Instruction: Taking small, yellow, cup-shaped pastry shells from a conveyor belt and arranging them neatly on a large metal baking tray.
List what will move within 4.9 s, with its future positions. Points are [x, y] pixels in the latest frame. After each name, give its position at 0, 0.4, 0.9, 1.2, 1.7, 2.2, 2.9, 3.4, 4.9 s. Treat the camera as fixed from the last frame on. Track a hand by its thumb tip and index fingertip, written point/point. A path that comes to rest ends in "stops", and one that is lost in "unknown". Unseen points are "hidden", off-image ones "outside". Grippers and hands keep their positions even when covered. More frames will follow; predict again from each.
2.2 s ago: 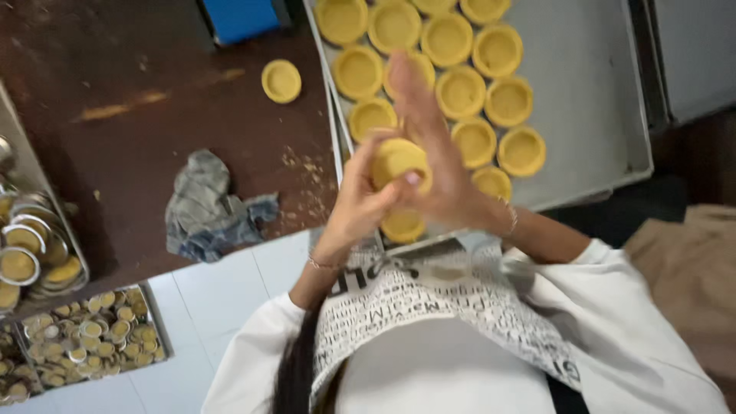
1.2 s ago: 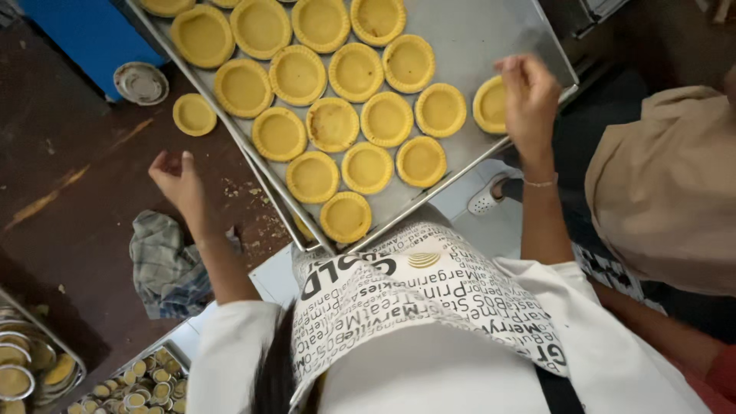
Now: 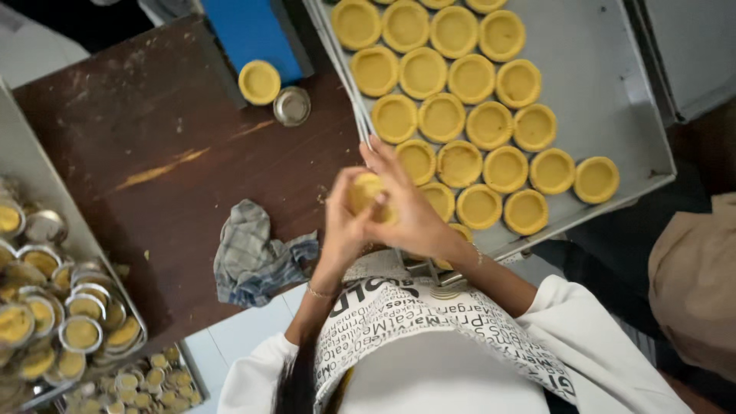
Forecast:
yellow pastry shell: [370, 198] [450, 201] outside outside hidden hidden hidden hidden hidden
yellow pastry shell in a metal tin: [292, 106] [292, 106] [292, 106] [292, 106] [292, 106] [302, 133] [319, 181] [341, 185] [479, 243]
left hand: [394, 197]/[379, 171] [449, 211]/[449, 177] [323, 191]/[316, 183] [324, 203]/[315, 197] [303, 125]/[282, 140] [293, 111]/[280, 135] [305, 168]/[290, 157] [330, 181]/[318, 166] [470, 236]/[464, 207]
right hand: [352, 231]/[362, 142] [413, 199]/[414, 134] outside outside outside [578, 131]/[563, 91] [578, 171]/[584, 131] [500, 196]/[491, 169] [430, 250]/[427, 163]

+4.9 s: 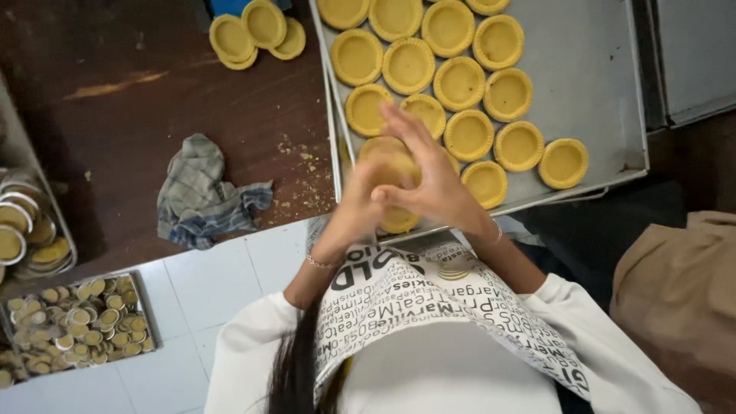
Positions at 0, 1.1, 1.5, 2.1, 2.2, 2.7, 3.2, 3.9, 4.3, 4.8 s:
yellow pastry shell in a metal tin: [391, 173] [577, 92] [563, 96] [556, 119] stops
yellow pastry shell: [231, 37] [231, 37] [231, 37] [223, 89] [221, 100] [191, 131] [371, 155] [562, 70] [552, 58] [544, 65]
yellow pastry shell: [237, 55] [237, 55] [237, 55] [239, 102] [241, 115] [231, 97] [231, 97] [231, 97] [231, 97] [240, 105]
left hand: [415, 195]/[418, 166] [337, 119]/[327, 83] [254, 102]/[233, 103] [226, 114]/[207, 93] [232, 123]/[215, 109] [272, 146]/[258, 111] [398, 185]/[400, 151] [308, 99]/[299, 80] [233, 129]/[219, 123] [251, 104]/[240, 93]
right hand: [370, 202]/[382, 107] [592, 93]/[601, 63] [521, 125]/[541, 99] [440, 137]/[452, 109] [385, 140]/[393, 113] [217, 155]/[215, 67] [369, 128]/[363, 69] [595, 20]/[585, 26] [548, 52]/[562, 31] [326, 153]/[329, 150]

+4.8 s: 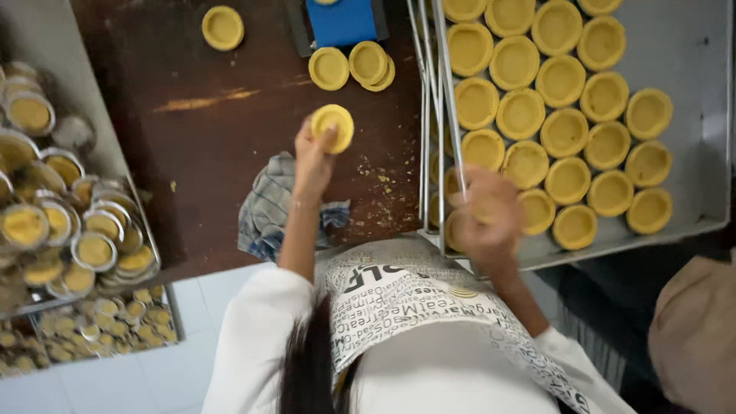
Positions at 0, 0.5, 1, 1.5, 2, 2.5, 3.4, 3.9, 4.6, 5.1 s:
yellow pastry shell: [331, 128] [425, 219] [559, 177] [644, 62] [636, 73] stops
yellow pastry shell: [329, 68] [329, 68] [329, 68] [329, 68] [322, 86] [383, 182] [471, 222] [596, 103] [638, 6] [632, 20]
yellow pastry shell: hidden hidden hidden hidden hidden hidden [384, 55] [384, 55] [384, 55] [324, 76]
left hand: [336, 126]/[325, 114] [432, 226]/[441, 194] [508, 156]/[503, 128] [351, 149]/[337, 140] [325, 88]/[294, 90] [403, 207]/[405, 160] [468, 230]/[476, 201] [464, 185]/[456, 161] [342, 170]/[336, 160] [330, 83]/[305, 84]
right hand: [455, 194]/[455, 191] [387, 190]/[411, 122] [566, 142]/[542, 139] [636, 60]/[655, 31] [605, 163]/[621, 128] [347, 210]/[347, 161] [438, 224]/[457, 154] [612, 65]/[605, 75] [607, 33]/outside [561, 177]/[577, 137]

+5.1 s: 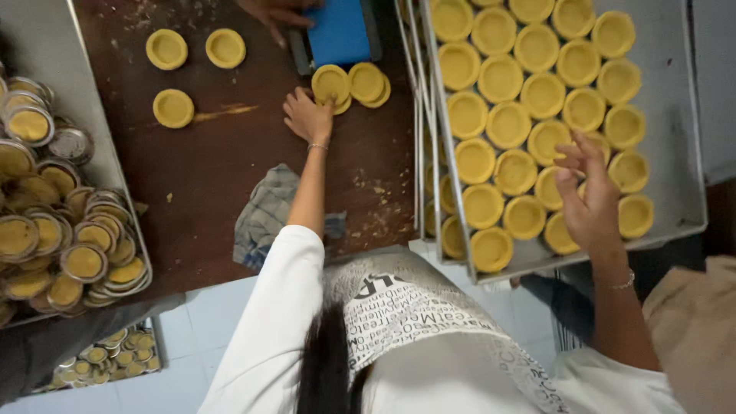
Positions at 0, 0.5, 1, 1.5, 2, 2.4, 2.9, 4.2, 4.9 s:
yellow pastry shell: [330, 84] [332, 178] [334, 174] [517, 220] [573, 221] [580, 231] [544, 217] outside outside
yellow pastry shell: [337, 101] [334, 184] [340, 184] [348, 184] [348, 184] [348, 184] [348, 184] [348, 184] [322, 195]
left hand: [333, 95]/[309, 95] [333, 178]/[332, 159] [335, 167]/[333, 157] [498, 218]/[490, 186] [546, 237]/[525, 191] [548, 224]/[539, 193] [533, 223]/[522, 193] [360, 186]/[353, 182] [326, 188]/[317, 176]
right hand: [564, 171]/[576, 133] [484, 212]/[480, 189] [406, 226]/[401, 195] [471, 238]/[495, 156] [516, 248]/[530, 155] [529, 243]/[527, 156] [515, 243]/[506, 163] outside [455, 208]/[458, 182]

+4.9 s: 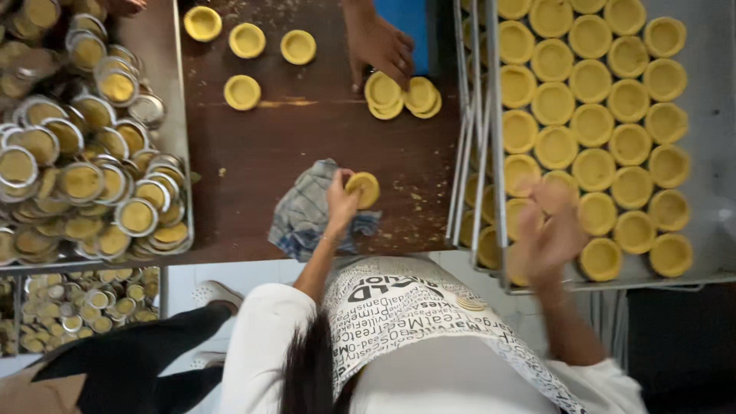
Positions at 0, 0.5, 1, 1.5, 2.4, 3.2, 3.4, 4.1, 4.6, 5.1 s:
yellow pastry shell: [361, 190] [281, 269] [297, 281] [343, 280] [585, 267] hidden hidden outside hidden hidden
yellow pastry shell: [385, 106] [385, 106] [385, 106] [385, 106] [385, 106] [385, 106] [385, 106] [381, 110] [329, 234] [274, 220]
left hand: [360, 188]/[353, 176] [351, 242]/[346, 205] [352, 265]/[353, 233] [378, 262]/[378, 237] [539, 272]/[543, 241] [435, 244]/[415, 224] [407, 245]/[391, 230] [379, 116]/[359, 107] [361, 235]/[354, 202] [302, 226]/[289, 195]
right hand: [499, 209]/[504, 186] [322, 235]/[281, 183] [322, 224]/[305, 171] [332, 228]/[340, 179] [523, 248]/[502, 187] unknown

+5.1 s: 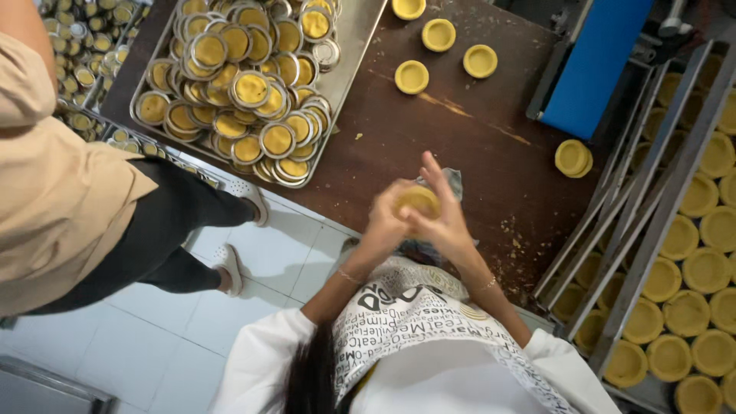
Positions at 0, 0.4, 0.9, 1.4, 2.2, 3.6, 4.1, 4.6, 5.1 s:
yellow pastry shell: [416, 208] [508, 270] [648, 376] outside outside stops
yellow pastry shell: [572, 156] [572, 156] [572, 156] [572, 156] [546, 161] [580, 284] outside outside outside
left hand: [427, 224]/[431, 192] [508, 276]/[524, 235] [697, 360]/[703, 322] [644, 260]/[642, 250] [520, 160]/[515, 153] [536, 295]/[551, 267] [654, 351]/[658, 298] outside [713, 327]/[712, 312]
right hand: [401, 214]/[428, 152] [496, 248]/[530, 192] [701, 360]/[648, 314] outside outside [506, 277]/[564, 218] [628, 354]/[687, 292] outside outside

